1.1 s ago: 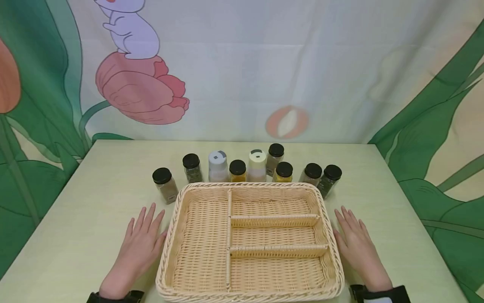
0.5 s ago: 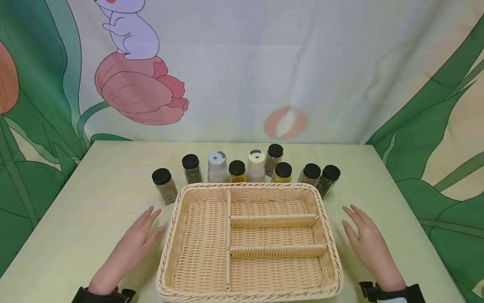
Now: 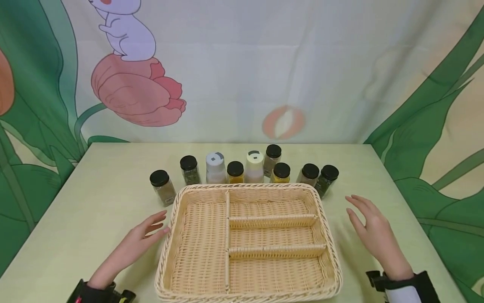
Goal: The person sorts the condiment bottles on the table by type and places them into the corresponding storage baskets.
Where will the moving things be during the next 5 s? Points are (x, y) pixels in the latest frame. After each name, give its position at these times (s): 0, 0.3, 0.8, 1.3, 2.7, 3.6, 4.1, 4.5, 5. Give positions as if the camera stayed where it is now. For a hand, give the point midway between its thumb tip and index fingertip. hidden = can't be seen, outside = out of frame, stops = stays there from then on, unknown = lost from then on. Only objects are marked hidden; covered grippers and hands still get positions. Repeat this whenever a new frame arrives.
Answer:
black-lidded jar of green herbs: (325, 180) (325, 180) (325, 180) (325, 180) (326, 178) (339, 165) (334, 160) (326, 161) (310, 161)
right hand: (330, 197) (336, 184) (327, 168) (316, 164) (312, 166) (322, 153) (319, 149) (311, 149) (296, 150)

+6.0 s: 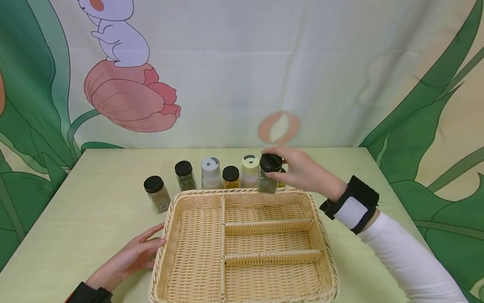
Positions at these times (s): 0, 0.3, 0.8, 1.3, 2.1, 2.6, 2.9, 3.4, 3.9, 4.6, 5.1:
black-lidded jar of green herbs: (269, 173) (259, 177) (249, 185) (242, 194) (236, 203) (235, 206) stops
right hand: (257, 164) (249, 167) (239, 174) (232, 183) (226, 192) (225, 194) (226, 195) (225, 197) (226, 197) (228, 188) (246, 170)

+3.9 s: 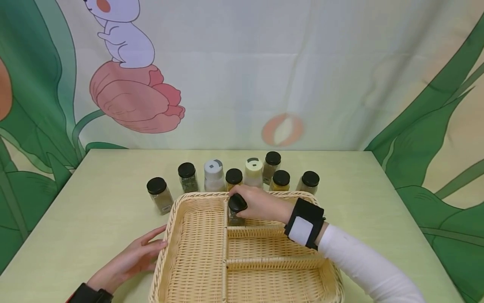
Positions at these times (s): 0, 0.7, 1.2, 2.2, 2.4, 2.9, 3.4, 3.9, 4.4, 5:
right hand: (229, 200) (231, 190) (249, 173) (279, 167) (284, 168) (290, 172) (293, 174) stops

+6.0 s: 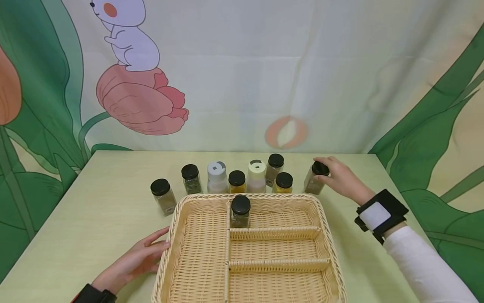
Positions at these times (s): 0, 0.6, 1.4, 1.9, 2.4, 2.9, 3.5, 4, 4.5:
black-lidded jar of brown spice: (316, 178) (315, 171) (306, 175) (301, 180) (292, 186) (283, 195) (275, 204) (266, 215) (258, 222)
right hand: (302, 166) (301, 159) (292, 163) (287, 168) (279, 175) (270, 183) (262, 193) (253, 202) (247, 210)

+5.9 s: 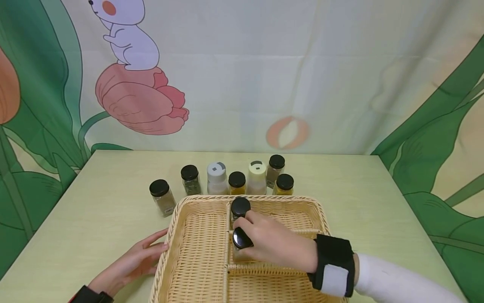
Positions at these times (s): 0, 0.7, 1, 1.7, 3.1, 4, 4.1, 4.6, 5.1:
right hand: (231, 231) (229, 232) (228, 232) (227, 232) (229, 231) (230, 213) (231, 209) (243, 190) (256, 178)

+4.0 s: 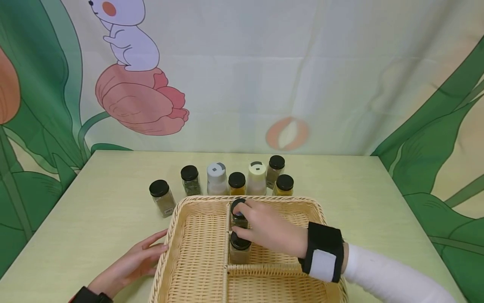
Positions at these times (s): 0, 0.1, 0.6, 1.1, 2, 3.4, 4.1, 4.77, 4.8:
right hand: (229, 214) (231, 210) (243, 191) (256, 179) (267, 178) (269, 180) (269, 181) (269, 176) (269, 176)

